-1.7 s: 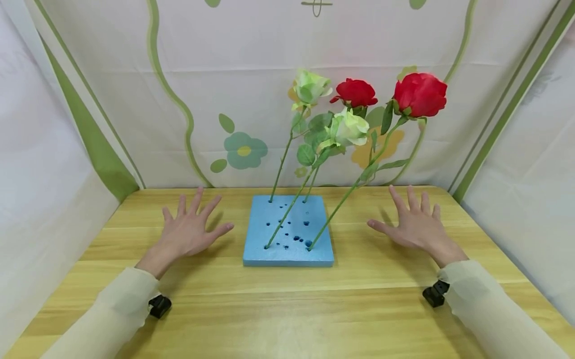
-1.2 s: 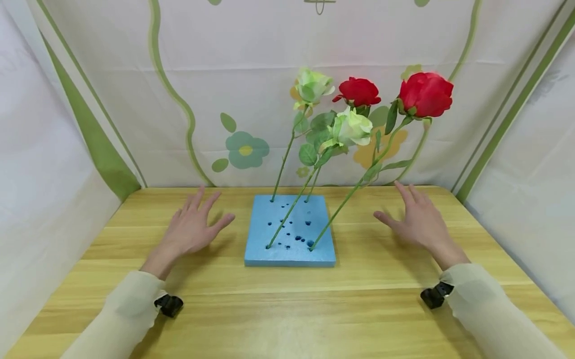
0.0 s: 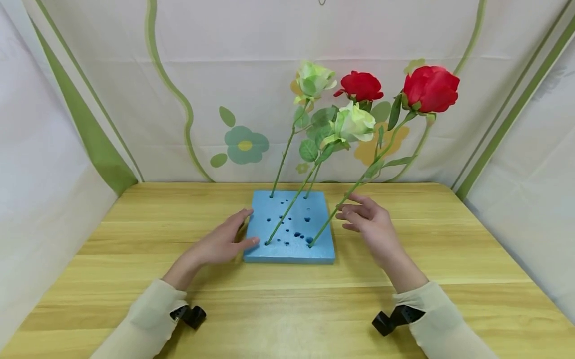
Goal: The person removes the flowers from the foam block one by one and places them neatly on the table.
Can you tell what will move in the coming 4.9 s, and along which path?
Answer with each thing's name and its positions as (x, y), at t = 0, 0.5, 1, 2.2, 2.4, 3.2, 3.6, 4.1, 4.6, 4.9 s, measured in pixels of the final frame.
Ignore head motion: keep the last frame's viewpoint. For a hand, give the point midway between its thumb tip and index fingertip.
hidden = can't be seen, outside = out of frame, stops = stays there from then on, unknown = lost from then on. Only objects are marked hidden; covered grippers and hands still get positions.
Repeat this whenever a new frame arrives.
red rose with long stem: (375, 162) (375, 162) (375, 161) (394, 161) (394, 164) (388, 181) (382, 192) (363, 198) (356, 212) (354, 217)
right hand: (347, 202) (331, 216) (332, 214) (352, 199) (358, 196) (374, 196) (372, 208) (362, 219) (359, 229) (359, 232)

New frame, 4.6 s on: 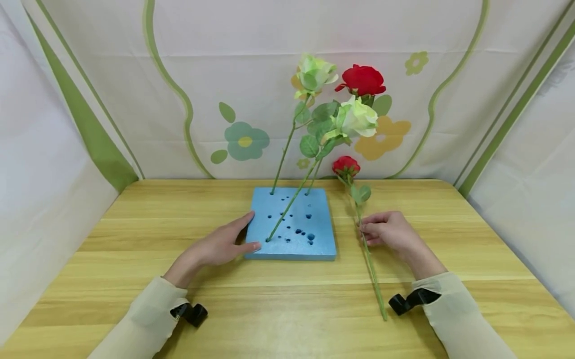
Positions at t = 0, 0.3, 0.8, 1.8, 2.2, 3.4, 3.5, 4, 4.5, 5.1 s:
right hand: (361, 226) (361, 229) (361, 228) (363, 222) (365, 216) (332, 203) (326, 202) (300, 200) (291, 201) (294, 202)

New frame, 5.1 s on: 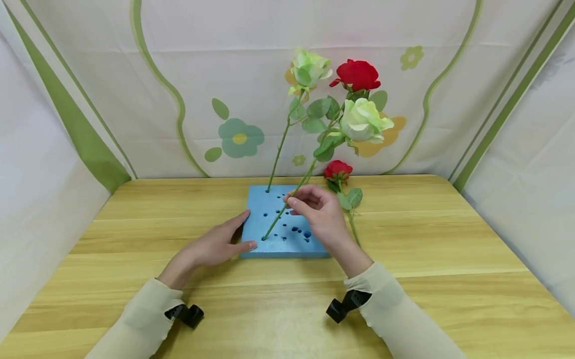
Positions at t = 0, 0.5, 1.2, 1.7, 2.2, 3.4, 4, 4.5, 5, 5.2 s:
pale green rose with long stem: (313, 166) (327, 161) (350, 158) (369, 163) (378, 170) (375, 197) (369, 203) stops
right hand: (289, 199) (302, 190) (332, 175) (357, 175) (373, 178) (375, 209) (373, 214) stops

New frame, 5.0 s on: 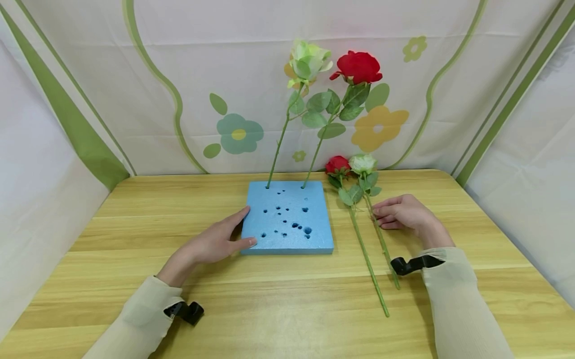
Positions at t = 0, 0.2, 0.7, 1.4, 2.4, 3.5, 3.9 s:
right hand: (375, 210) (376, 209) (377, 202) (367, 187) (354, 178) (320, 147) (316, 143)

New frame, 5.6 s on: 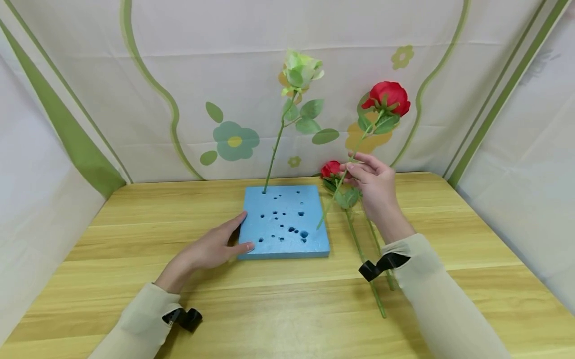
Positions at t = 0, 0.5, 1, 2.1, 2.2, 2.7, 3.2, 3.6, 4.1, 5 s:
red rose with leafy stem: (358, 146) (372, 163) (384, 179) (388, 194) (388, 194) (387, 199) stops
right hand: (349, 157) (365, 173) (381, 188) (390, 203) (390, 204) (387, 209) (387, 211) (388, 212) (387, 212) (400, 200)

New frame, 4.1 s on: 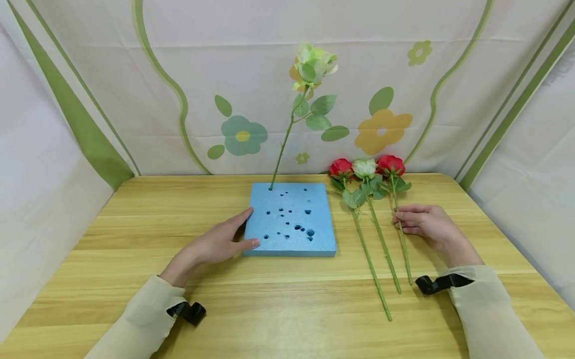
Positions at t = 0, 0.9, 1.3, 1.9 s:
right hand: (396, 213) (410, 201) (402, 191) (341, 169)

